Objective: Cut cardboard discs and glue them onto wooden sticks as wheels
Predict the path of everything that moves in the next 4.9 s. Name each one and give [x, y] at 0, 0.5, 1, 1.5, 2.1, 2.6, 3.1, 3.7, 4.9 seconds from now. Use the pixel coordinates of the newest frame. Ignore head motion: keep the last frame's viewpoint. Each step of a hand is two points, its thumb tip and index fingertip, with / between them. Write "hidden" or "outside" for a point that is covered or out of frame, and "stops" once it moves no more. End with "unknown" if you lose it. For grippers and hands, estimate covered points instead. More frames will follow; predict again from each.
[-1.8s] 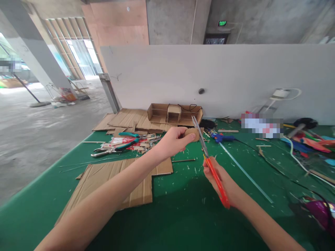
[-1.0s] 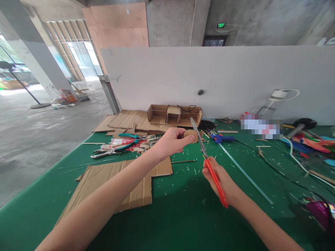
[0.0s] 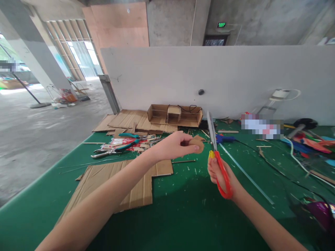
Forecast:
red and yellow scissors: [217, 155] [228, 155] [220, 154] [211, 159] [212, 160] [210, 160] [210, 160] [210, 162] [211, 158]
small cardboard disc: [197, 145] [202, 159] [192, 138] [191, 133] [193, 134] [193, 135] [193, 135] [193, 137] [189, 137]
left hand: [199, 148]/[185, 151] [204, 165]/[195, 165] [194, 141]/[191, 140] [192, 136]/[191, 136] [193, 133]/[192, 139] [194, 135]/[190, 140] [195, 135]/[188, 142] [194, 137]/[187, 144] [193, 138]/[181, 144]
right hand: [211, 157]/[210, 165] [205, 160]/[213, 160] [211, 158]/[211, 162] [208, 168]/[209, 171] [206, 168]/[208, 170] [204, 166]/[212, 172] [204, 167]/[208, 171] [204, 167]/[211, 172] [205, 165]/[208, 172]

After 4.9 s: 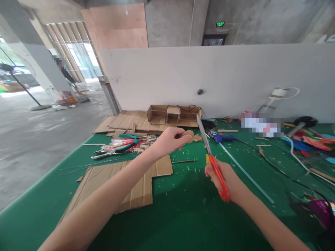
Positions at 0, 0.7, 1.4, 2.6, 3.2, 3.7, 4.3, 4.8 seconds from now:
left hand: [193, 138]/[180, 144] [193, 135]/[190, 141] [195, 135]/[191, 142] [193, 135]/[191, 139] [193, 138]/[192, 141] [192, 135]/[192, 138] [193, 136]/[193, 140] [194, 137]/[193, 141]

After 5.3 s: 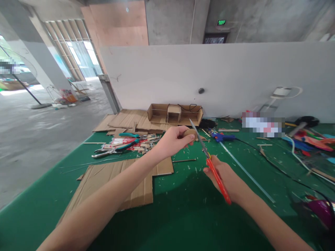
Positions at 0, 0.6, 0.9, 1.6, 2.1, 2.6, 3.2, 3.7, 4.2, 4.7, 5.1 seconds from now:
small cardboard disc: [191, 135] [187, 135] [187, 135] [188, 130] [190, 132] [191, 133] [190, 133] [190, 134] [187, 134] [184, 132] [184, 130]
left hand: [196, 136]/[194, 142] [192, 138]/[186, 144] [191, 137]/[184, 142] [188, 131]/[186, 131] [191, 133]/[189, 134] [192, 134]/[191, 136] [192, 135]/[193, 136] [192, 136]/[194, 137] [188, 136]/[190, 138] [185, 134]/[182, 139] [185, 132]/[187, 131]

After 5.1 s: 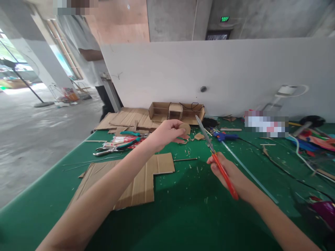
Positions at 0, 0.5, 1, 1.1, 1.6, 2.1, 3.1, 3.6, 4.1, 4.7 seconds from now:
red and yellow scissors: [215, 155] [217, 152] [218, 150] [217, 150] [218, 151] [222, 149] [230, 153] stops
small cardboard disc: [185, 129] [187, 129] [190, 130] [190, 130] [190, 128] [187, 129] [181, 144] [187, 155] stops
thin metal rod: [185, 160] [185, 160] [185, 160] [185, 160] [185, 160] [185, 160] [197, 152] hidden hidden hidden
left hand: [186, 131]/[189, 130] [190, 133]/[191, 132] [192, 135]/[191, 126] [191, 135]/[192, 125] [187, 136]/[193, 122] [186, 129]/[191, 123] [182, 148]/[184, 140] [186, 161]/[190, 146] [188, 163]/[191, 147] [188, 163]/[185, 156]
right hand: [208, 163]/[210, 165] [212, 159]/[209, 160] [210, 158]/[215, 159] [211, 158]/[220, 158] [214, 158]/[221, 157] [221, 156]/[228, 147] [201, 151]/[203, 151] [194, 148]/[192, 149] [200, 131]/[203, 143] [191, 137]/[196, 147]

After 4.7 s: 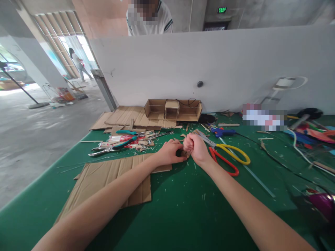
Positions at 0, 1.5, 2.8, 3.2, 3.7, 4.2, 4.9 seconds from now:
small cardboard disc: [185, 154] [181, 149] [186, 145] [181, 142] [180, 139] [164, 133] hidden
thin metal rod: hidden [184, 150] hidden hidden [189, 146] [194, 141] [194, 141]
left hand: [186, 160]/[183, 154] [183, 154]/[182, 146] [183, 145]/[189, 140] [190, 145]/[183, 131] [185, 143]/[187, 138] [164, 126]/[166, 128] [169, 130]/[170, 133]
right hand: [188, 134]/[193, 144] [187, 148]/[186, 153] [189, 146]/[188, 150] [189, 148]/[185, 150] [193, 146]/[189, 153] [204, 138]/[203, 136] [203, 126]/[202, 125]

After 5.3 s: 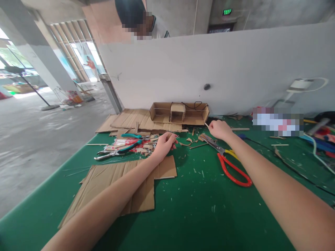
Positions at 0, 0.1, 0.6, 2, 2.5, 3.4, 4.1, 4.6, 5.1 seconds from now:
small cardboard disc: hidden hidden [187, 144] [195, 151] [197, 151] [196, 152] [197, 154] [191, 159] [193, 158]
short wooden stick: [207, 125] [209, 124] [198, 155] hidden [196, 152] [194, 152] [196, 155] [194, 161] [196, 159]
left hand: [176, 135]/[178, 137] [177, 138]/[179, 137] [189, 144]/[191, 142] [192, 156]/[198, 147] [195, 155]/[198, 147] [197, 155]/[197, 148] [200, 172]/[204, 173] unknown
right hand: [208, 127]/[208, 130] [208, 124]/[206, 127] [199, 158]/[194, 152] [196, 153]/[194, 163] [200, 152]/[198, 155] [201, 156]/[195, 154] [202, 156]/[199, 158] [196, 161]/[193, 164] [198, 159]/[195, 160]

